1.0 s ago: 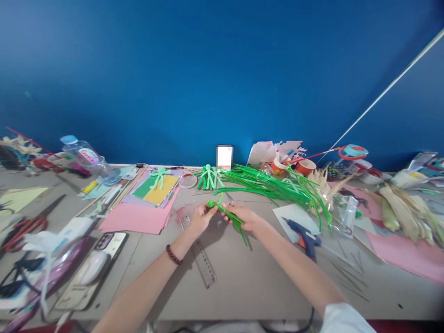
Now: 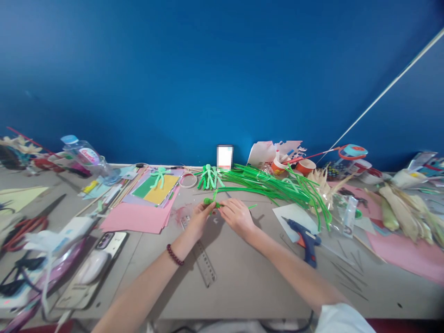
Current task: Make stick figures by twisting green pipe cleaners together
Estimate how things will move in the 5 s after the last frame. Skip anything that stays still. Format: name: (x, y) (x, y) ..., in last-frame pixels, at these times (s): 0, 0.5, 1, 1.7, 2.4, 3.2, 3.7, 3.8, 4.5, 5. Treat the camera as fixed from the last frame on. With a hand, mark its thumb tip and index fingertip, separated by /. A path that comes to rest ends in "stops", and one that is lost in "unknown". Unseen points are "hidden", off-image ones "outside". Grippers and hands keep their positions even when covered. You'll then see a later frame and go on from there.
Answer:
green pipe cleaner stick figure: (217, 205) (220, 209) (220, 206) (220, 207) (221, 207) (225, 197) (218, 204) (218, 204) (220, 208) (221, 208)
right hand: (221, 210)/(219, 214) (220, 206)/(222, 207) (221, 205)/(224, 207) (216, 209)/(221, 211) (221, 205)/(222, 209) (229, 199)/(226, 201) (222, 211)/(218, 214) (221, 211)/(217, 214) (223, 206)/(219, 210) (219, 209)/(220, 212)

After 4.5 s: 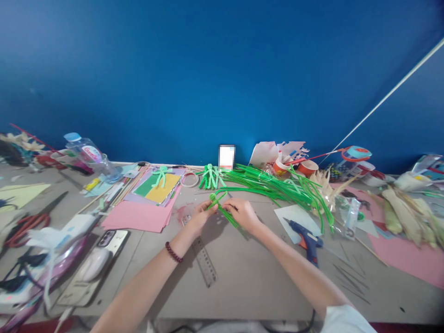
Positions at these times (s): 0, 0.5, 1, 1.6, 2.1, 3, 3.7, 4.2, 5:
right hand: (225, 206)/(221, 210) (220, 209)/(222, 212) (224, 203)/(223, 208) (223, 204)/(225, 209) (222, 208)/(221, 214) (226, 210)/(225, 211) (223, 205)/(224, 205) (222, 215)/(215, 210) (224, 206)/(221, 204)

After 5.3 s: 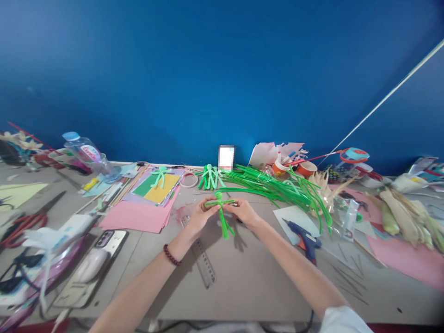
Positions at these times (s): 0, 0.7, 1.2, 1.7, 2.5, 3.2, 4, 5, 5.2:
left hand: (220, 207)/(217, 199) (221, 207)/(219, 206) (220, 207)/(221, 207) (218, 205)/(221, 205) (222, 208)/(220, 209) (221, 207)/(220, 208) (220, 204)/(220, 215) (222, 209)/(221, 218) (221, 207)/(222, 218)

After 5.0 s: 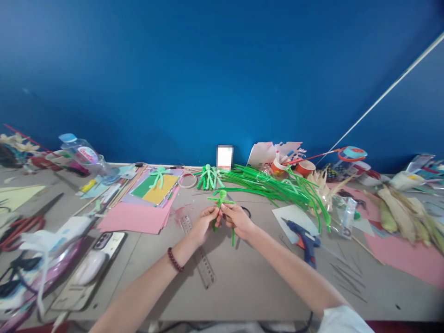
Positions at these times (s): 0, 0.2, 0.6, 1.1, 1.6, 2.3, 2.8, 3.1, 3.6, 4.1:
right hand: (221, 205)/(222, 212) (222, 206)/(219, 209) (221, 205)/(222, 209) (221, 205)/(219, 207) (222, 202)/(218, 205) (222, 206)/(217, 208) (222, 204)/(220, 207) (223, 204)/(220, 209) (222, 203)/(223, 207) (222, 205)/(219, 204)

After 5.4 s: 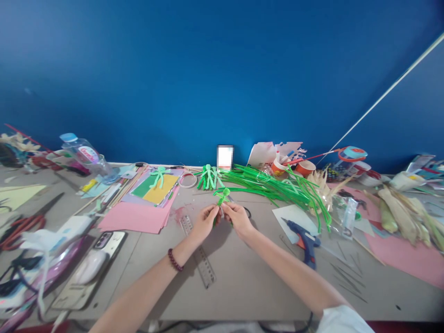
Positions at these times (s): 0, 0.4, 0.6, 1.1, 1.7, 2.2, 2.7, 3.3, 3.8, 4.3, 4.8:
left hand: (221, 207)/(220, 218) (221, 208)/(218, 219) (221, 205)/(223, 217) (222, 207)/(222, 217) (218, 207)/(222, 215) (222, 208)/(221, 217) (221, 209)/(219, 219) (221, 206)/(221, 209) (223, 210)/(219, 206) (215, 204)/(214, 206) (220, 210)/(218, 212)
right hand: (222, 204)/(222, 213) (221, 205)/(218, 210) (222, 204)/(222, 209) (223, 204)/(222, 210) (223, 203)/(223, 212) (223, 204)/(224, 211) (221, 207)/(221, 213) (223, 204)/(222, 211) (222, 205)/(222, 210) (221, 208)/(217, 205) (223, 205)/(221, 206)

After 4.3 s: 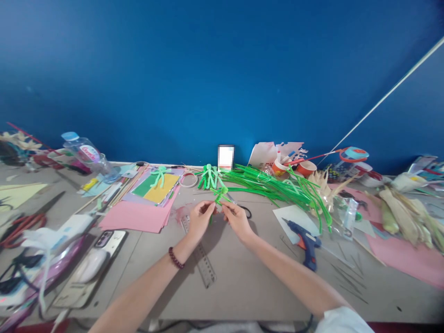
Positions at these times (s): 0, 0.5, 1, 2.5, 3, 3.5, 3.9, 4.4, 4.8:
left hand: (216, 204)/(215, 206) (221, 209)/(218, 212) (219, 206)/(218, 210) (221, 207)/(219, 217) (221, 211)/(217, 220) (223, 207)/(223, 213) (214, 203)/(217, 205) stops
right hand: (221, 207)/(218, 205) (223, 205)/(222, 205) (222, 206)/(219, 205) (221, 205)/(221, 210) (222, 208)/(219, 214) (222, 206)/(222, 211) (222, 206)/(223, 212) (222, 206)/(222, 209) (223, 205)/(221, 208)

